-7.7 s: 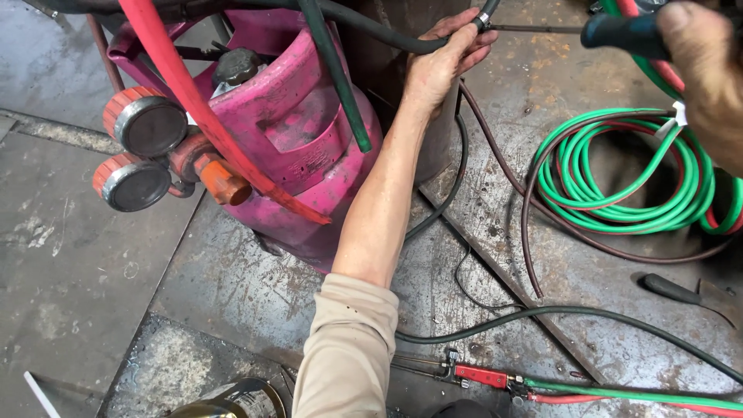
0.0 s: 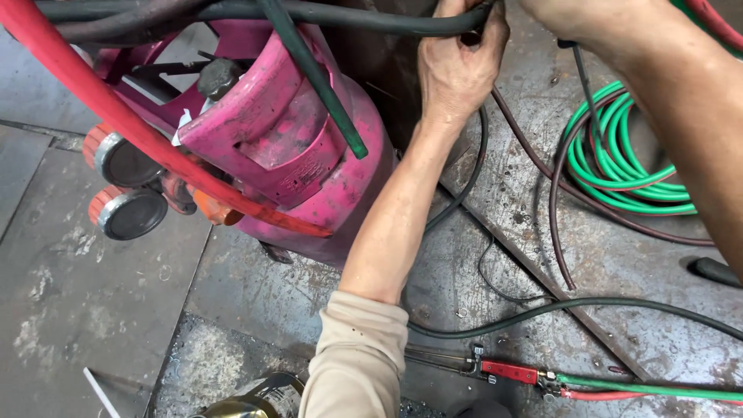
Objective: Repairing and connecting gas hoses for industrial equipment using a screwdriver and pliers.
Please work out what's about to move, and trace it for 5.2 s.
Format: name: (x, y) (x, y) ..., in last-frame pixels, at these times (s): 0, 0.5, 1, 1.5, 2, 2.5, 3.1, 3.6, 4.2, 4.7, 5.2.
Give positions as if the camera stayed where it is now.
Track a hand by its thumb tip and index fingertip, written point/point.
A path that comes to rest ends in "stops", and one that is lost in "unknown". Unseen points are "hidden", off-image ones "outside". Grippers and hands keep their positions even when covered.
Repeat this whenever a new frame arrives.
black-handled screwdriver: hidden hidden hidden outside (652, 54) outside outside outside outside stops
small metal hose clamp: hidden hidden hidden hidden (559, 129) outside hidden hidden outside outside outside
red-handled cutting torch: (502, 369) (502, 369) (502, 369) (502, 369) (502, 369) (502, 369) (502, 369) (502, 369) (502, 369) (581, 370) (561, 384)
thick black rubber hose: (377, 22) (362, 29) (376, 43) outside (422, 2) hidden hidden hidden hidden hidden hidden
green and red twin torch hose: (644, 390) (644, 390) (644, 390) (644, 390) (644, 390) (644, 390) (644, 390) (644, 390) (644, 390) outside outside
left hand: (492, 12)/outside (474, 21)/(456, 11) (480, 7)/outside (515, 14)/(522, 7) (554, 137)/(565, 132) outside outside (560, 391)/(554, 380) outside (556, 359)/(555, 346) (570, 401)/(572, 385)

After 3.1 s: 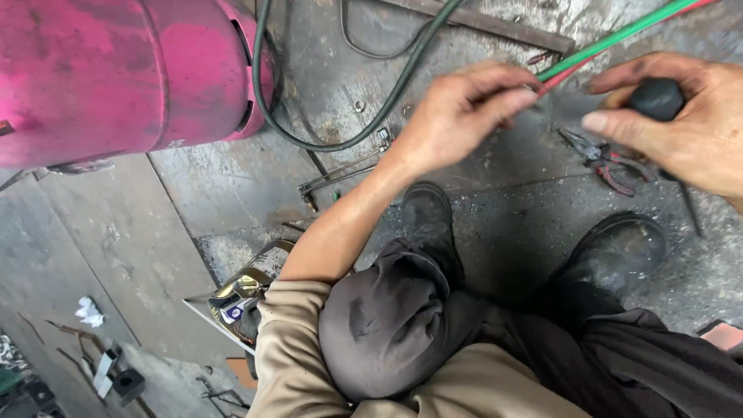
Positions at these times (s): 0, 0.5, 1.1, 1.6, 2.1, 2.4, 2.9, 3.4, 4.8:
black-handled screwdriver: (659, 104) (651, 115) (647, 142) stops
small metal hose clamp: hidden hidden (523, 157) (533, 164) (543, 170) (548, 173) (533, 162) (517, 151) (519, 148)
red-handled cutting torch: (377, 159) (377, 159) (377, 159) (444, 107) (433, 139) (474, 161) (470, 165) (476, 177) (453, 186)
green and red twin torch hose: (615, 41) (615, 41) (615, 41) (535, 90) (555, 110) (574, 128) (572, 126) (575, 127) (578, 130)
left hand: (528, 103)/(537, 86) (467, 130)/(464, 124) (515, 162)/(517, 163) (460, 102)/(454, 89) (486, 129)/(485, 112) (503, 157)/(497, 141) (498, 161)/(491, 146) (492, 151)/(492, 146) (485, 144)/(487, 181)
right hand: (597, 118)/(603, 89) (619, 115)/(652, 93) (531, 173)/(534, 163) (539, 149)/(540, 141) (523, 159)/(522, 145) (551, 165)/(545, 155) (542, 146)/(537, 142) (523, 157)/(526, 150) (529, 147)/(526, 141)

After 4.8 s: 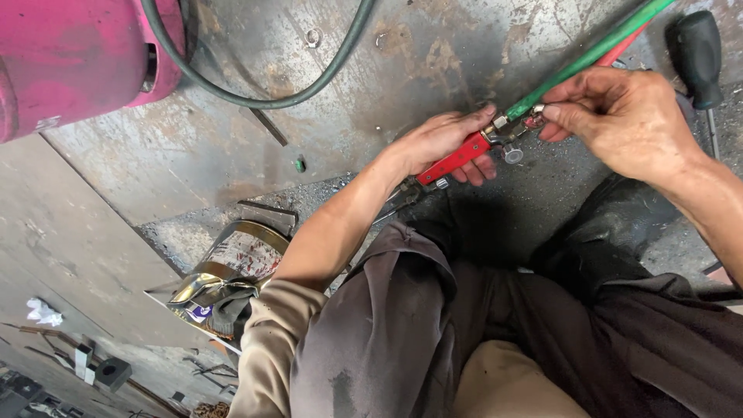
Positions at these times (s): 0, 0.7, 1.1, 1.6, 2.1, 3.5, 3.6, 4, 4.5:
small metal hose clamp: (537, 111) (562, 143) (542, 122) (540, 112) (537, 107) (526, 99) stops
red-handled cutting torch: (450, 163) (462, 135) (473, 122) (476, 126) (475, 126) (480, 128) (478, 130) (475, 127) (473, 125)
green and red twin torch hose: (594, 56) (569, 50) (575, 46) (578, 48) (579, 42) (584, 38) (583, 38) (580, 34) (579, 32)
left hand: (489, 106)/(491, 151) (505, 131)/(484, 109) (518, 115)/(491, 79) (518, 119)/(490, 81) (516, 122)/(486, 83) (515, 120)/(511, 82) (514, 119)/(511, 85) (508, 121)/(505, 86) (502, 118)/(504, 89)
right hand: (552, 111)/(547, 101) (587, 141)/(572, 131) (572, 124)/(559, 115) (561, 112)/(559, 106) (560, 100)/(555, 94) (548, 105)/(557, 66) (547, 105)/(556, 67) (545, 105)/(560, 66) (550, 100)/(557, 68)

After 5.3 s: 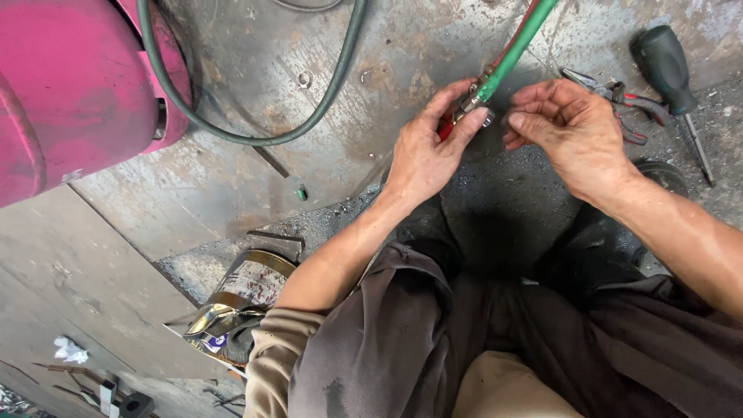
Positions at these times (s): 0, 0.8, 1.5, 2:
small metal hose clamp: (475, 101) (498, 114) (505, 120) hidden
red-handled cutting torch: (446, 130) (465, 143) (473, 151) (416, 171)
green and red twin torch hose: (517, 46) (555, 51) (567, 50) (573, 47)
left hand: (486, 118)/(472, 85) (500, 136)/(494, 97) (503, 144)/(501, 104) (507, 129)/(500, 99)
right hand: (517, 117)/(514, 105) (512, 126)/(503, 113) (510, 125)/(510, 120) (513, 108)/(512, 118)

